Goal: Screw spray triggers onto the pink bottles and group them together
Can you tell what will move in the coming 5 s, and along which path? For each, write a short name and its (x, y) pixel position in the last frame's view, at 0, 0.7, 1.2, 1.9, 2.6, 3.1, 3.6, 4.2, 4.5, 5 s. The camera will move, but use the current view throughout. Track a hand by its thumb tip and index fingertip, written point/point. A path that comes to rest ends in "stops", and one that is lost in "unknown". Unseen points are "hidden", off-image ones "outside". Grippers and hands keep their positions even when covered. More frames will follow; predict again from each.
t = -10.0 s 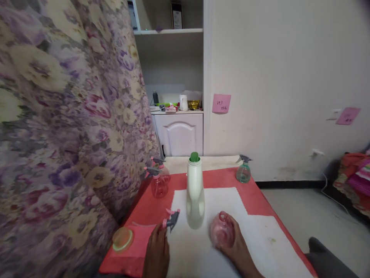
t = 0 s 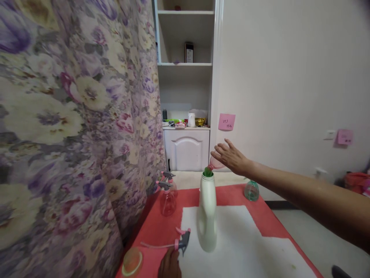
translucent pink bottle: (217, 162) (215, 161) (217, 162) (243, 236) (237, 265) (235, 265) (235, 266) (234, 264) stops
grey and pink spray trigger: (183, 241) (183, 241) (183, 241) (183, 241) (183, 241) (183, 241) (183, 236) (187, 231) (215, 232) (220, 232)
left hand: (174, 262)/(178, 253) (173, 262)/(178, 252) (173, 263)/(178, 253) (174, 265)/(178, 252) (176, 260)/(176, 250) (177, 246)/(181, 236) (175, 246)/(180, 236) (206, 235)/(188, 222) (239, 235)/(222, 229) (242, 238)/(222, 228)
right hand: (224, 158)/(213, 154) (221, 159)/(209, 154) (223, 158)/(212, 154) (245, 250)/(242, 220) outside/(238, 244) (236, 272)/(238, 244) (235, 270)/(237, 244) (237, 271)/(238, 243) (237, 267)/(238, 242) (237, 277)/(239, 242)

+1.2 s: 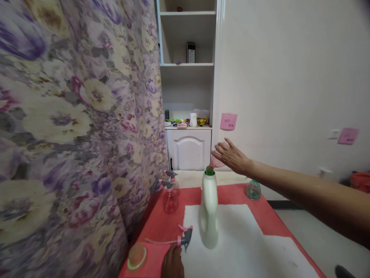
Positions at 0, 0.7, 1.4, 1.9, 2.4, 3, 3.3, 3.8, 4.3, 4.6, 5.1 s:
translucent pink bottle: (218, 161) (244, 232) (240, 260) (239, 259) (239, 260) (238, 259) (239, 259) stops
grey and pink spray trigger: (186, 238) (186, 238) (186, 238) (186, 238) (185, 233) (189, 227) (216, 227) (222, 228) (224, 232) (227, 230) (233, 220)
left hand: (176, 258)/(181, 249) (177, 260)/(181, 248) (179, 255)/(179, 246) (179, 242)/(183, 233) (177, 241)/(183, 232) (208, 230)/(190, 219) (240, 231)/(223, 225) (243, 233)/(223, 224) (247, 236)/(224, 228) (247, 234)/(228, 227) (250, 226)/(238, 217)
right hand: (224, 157)/(213, 153) (246, 247)/(243, 218) (240, 274)/(239, 241) (237, 268)/(239, 241) (236, 265)/(238, 241) (238, 267)/(239, 240) (238, 263)/(239, 239) (238, 273)/(240, 239) (240, 277)/(240, 239) stops

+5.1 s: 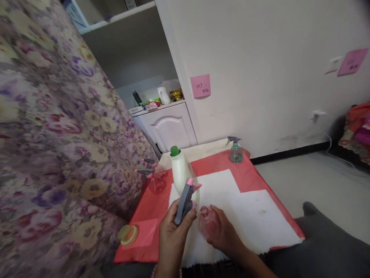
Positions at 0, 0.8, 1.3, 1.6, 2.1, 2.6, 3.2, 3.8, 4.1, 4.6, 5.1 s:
translucent pink bottle: (208, 224) (210, 225) (211, 226) (211, 227) (211, 226) (208, 233) (208, 233) (208, 233) (208, 233) (210, 223) (210, 222)
grey and pink spray trigger: (186, 202) (198, 205) stops
left hand: (194, 209)/(189, 199) (206, 210)/(203, 202) (207, 211)/(204, 206) (209, 212)/(204, 210) (208, 211)/(206, 209) (207, 212)/(205, 207) (204, 218)/(203, 205) (205, 219)/(203, 205) (200, 220)/(201, 205) (204, 210)/(205, 206) (205, 212)/(205, 203)
right hand: (211, 234)/(212, 207) (210, 238)/(212, 207) (209, 238)/(212, 208) (210, 239)/(212, 208) (207, 239)/(211, 208) (212, 221)/(209, 207) (203, 213)/(202, 211) (203, 215)/(203, 211) (202, 216)/(201, 209) (203, 226)/(204, 207) (206, 228)/(204, 207)

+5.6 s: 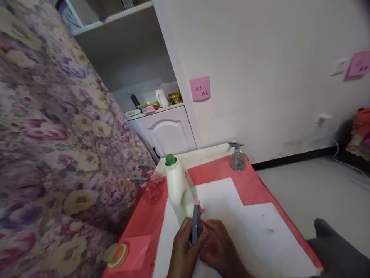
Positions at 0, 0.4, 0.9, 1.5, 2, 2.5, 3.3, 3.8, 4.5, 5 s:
translucent pink bottle: (209, 246) (210, 244) (211, 245) (210, 248) (205, 258) (205, 258) (205, 258) (205, 258) (205, 258) hidden
left hand: (207, 232)/(206, 224) (205, 237)/(204, 220) (208, 233)/(207, 227) (207, 233)/(202, 232) (206, 235)/(203, 232) (197, 239)/(199, 224) (200, 222)/(201, 227) (201, 222)/(201, 232) (200, 221)/(199, 231) unknown
right hand: (206, 252)/(203, 226) (209, 257)/(204, 227) (208, 255)/(204, 226) (205, 254)/(204, 227) (210, 244)/(200, 227) (206, 237)/(200, 232) (203, 235)/(202, 232) (203, 238)/(203, 234) (198, 230)/(204, 230) (196, 230)/(202, 225)

